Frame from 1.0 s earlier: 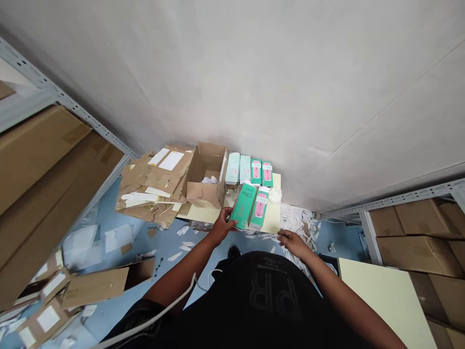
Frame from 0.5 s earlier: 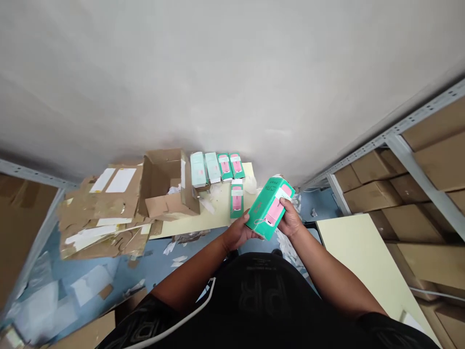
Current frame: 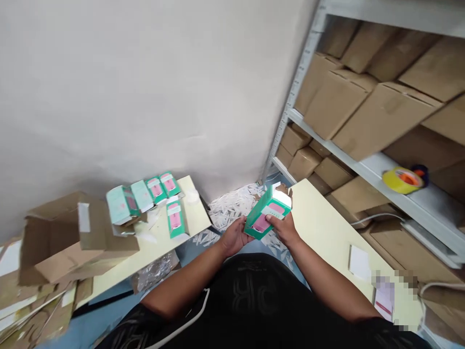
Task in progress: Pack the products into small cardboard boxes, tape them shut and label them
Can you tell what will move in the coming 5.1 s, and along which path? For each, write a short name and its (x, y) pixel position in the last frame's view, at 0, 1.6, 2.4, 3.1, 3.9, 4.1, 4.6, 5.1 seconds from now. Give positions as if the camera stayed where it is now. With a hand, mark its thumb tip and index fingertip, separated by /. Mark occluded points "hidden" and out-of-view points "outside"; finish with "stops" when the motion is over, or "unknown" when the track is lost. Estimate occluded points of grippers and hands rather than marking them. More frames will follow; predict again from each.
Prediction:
green and pink product box: (268, 212) (321, 217) (321, 219) (308, 216) hidden hidden hidden (335, 207)
white bottle with silver lid: hidden hidden hidden (339, 195) (354, 199) (348, 199) (353, 201) (347, 195)
left hand: (245, 213)/(257, 219) (321, 213)/(328, 209) (327, 220)/(326, 212) (340, 191)/(343, 184) (335, 192)/(341, 203) (330, 189)/(342, 212) (335, 191)/(339, 200) (331, 189)/(333, 198)
right hand: (267, 214)/(272, 201) (320, 223)/(327, 214) (321, 223)/(328, 212) (311, 222)/(324, 214) (355, 198)/(363, 192) (358, 197)/(365, 192) (363, 196)/(367, 197) (363, 190)/(358, 191)

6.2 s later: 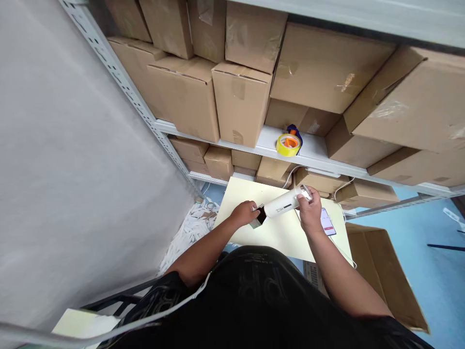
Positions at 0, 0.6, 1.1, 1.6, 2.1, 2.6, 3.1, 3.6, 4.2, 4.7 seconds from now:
green and pink product box: (257, 218) (258, 220) (262, 223) (265, 223) (266, 221) (263, 218) (256, 211) (242, 183) stops
white bottle with silver lid: (285, 203) (272, 206) (266, 215) (266, 218) hidden hidden hidden hidden hidden hidden
left hand: (259, 212)/(256, 210) (256, 216)/(256, 212) (259, 221)/(259, 216) (262, 225)/(262, 212) (264, 223)/(266, 216) (261, 218)/(257, 209) (255, 208)/(254, 202) (241, 179)/(241, 178) (236, 186)/(233, 181) (240, 227)/(242, 223)
right hand: (299, 194)/(304, 188) (275, 206)/(284, 195) (265, 222)/(266, 206) (277, 229)/(273, 210) (272, 232)/(272, 216) (269, 222)/(271, 215) (256, 218)/(257, 211) (243, 190)/(245, 187) (254, 211)/(257, 207) (298, 198)/(298, 199)

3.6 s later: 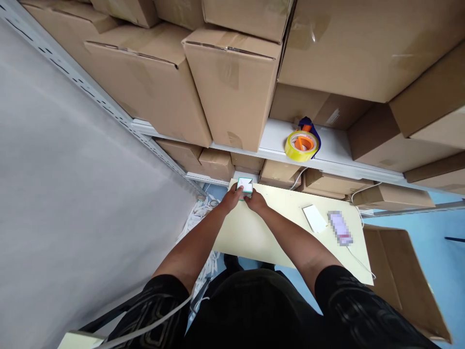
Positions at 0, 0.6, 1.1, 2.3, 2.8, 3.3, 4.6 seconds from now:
blue and orange tape dispenser with yellow roll: (302, 142) (302, 142) (302, 142) (300, 231) (303, 232) (303, 232) hidden
left hand: (243, 187)/(243, 185) (237, 196)/(233, 189) (243, 245)/(246, 239) (241, 302)/(243, 292) (232, 312)/(234, 303) (245, 336)/(243, 324) outside
right hand: (245, 198)/(248, 193) (259, 223)/(262, 216) (314, 216)/(313, 214) (305, 234)/(308, 231) (293, 283)/(294, 287) (277, 257)/(278, 258) outside

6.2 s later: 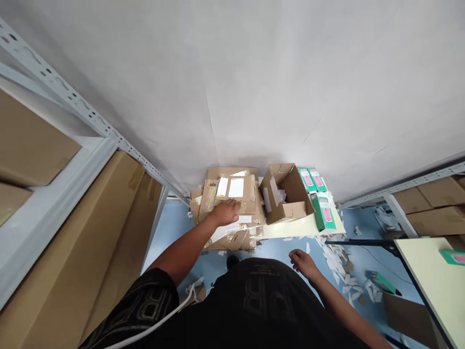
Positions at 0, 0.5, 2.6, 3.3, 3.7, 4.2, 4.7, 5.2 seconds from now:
blue and orange tape dispenser with yellow roll: outside outside outside outside outside outside (462, 324) outside
small cardboard box with white labels: (230, 193) (233, 186) outside outside outside outside outside outside
left hand: (236, 217)/(241, 206) (229, 204)/(227, 195) outside outside outside outside outside outside
right hand: (290, 254)/(290, 257) (302, 261)/(301, 263) outside outside outside outside outside outside

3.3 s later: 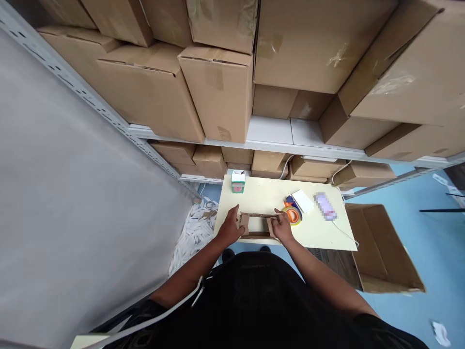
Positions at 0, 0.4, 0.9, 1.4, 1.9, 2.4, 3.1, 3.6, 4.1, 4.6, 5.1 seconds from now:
blue and orange tape dispenser with yellow roll: (292, 211) (292, 211) (291, 212) (291, 212) (271, 216) (262, 216) (269, 222) (269, 213) (266, 212) (262, 213) (283, 209)
small cardboard box with white labels: (258, 225) (261, 221) (260, 220) (263, 221) (258, 225) (253, 225) (252, 221) (251, 212) (253, 211) (255, 207) (262, 209)
left hand: (243, 226)/(240, 206) (243, 219)/(250, 214) (246, 223)/(252, 217) (254, 225)/(257, 219) (255, 206)/(259, 213) (254, 210)/(255, 212) (236, 219)/(236, 221) (234, 211)/(233, 216) (240, 217)/(241, 213) (259, 226)/(254, 203) (260, 223)/(255, 204)
right hand: (273, 217)/(273, 210) (280, 237)/(280, 218) (292, 220)/(295, 219) (298, 213)/(300, 211) (283, 226)/(281, 209) (265, 224)/(265, 210) (274, 227)/(273, 214) (273, 218)/(272, 204) (272, 216)/(267, 202) (270, 217)/(265, 202) (288, 215)/(286, 205)

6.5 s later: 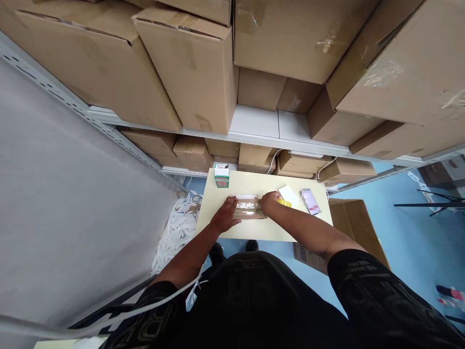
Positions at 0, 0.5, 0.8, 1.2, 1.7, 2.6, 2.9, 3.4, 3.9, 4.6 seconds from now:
blue and orange tape dispenser with yellow roll: (280, 202) (266, 208) (282, 215) (284, 214) (281, 223) (285, 221) stops
small cardboard box with white labels: (248, 207) (247, 208) (247, 209) (247, 209) (247, 212) (247, 212) (245, 215) (247, 214) (248, 221) (243, 223)
left hand: (243, 220)/(239, 200) (242, 220)/(239, 199) (242, 221)/(238, 200) (235, 212)/(230, 197) (235, 214)/(231, 205) (232, 220)/(228, 211) (233, 214)/(228, 209) (225, 218)/(227, 215) (236, 230)/(227, 212) (221, 223)/(221, 216)
right hand: (268, 215)/(266, 207) (264, 217)/(267, 209) (282, 222)/(285, 216) (281, 220)/(290, 214) (283, 216)/(284, 216) (263, 220)/(264, 218) (262, 211)/(260, 216) (264, 216)/(261, 212) unknown

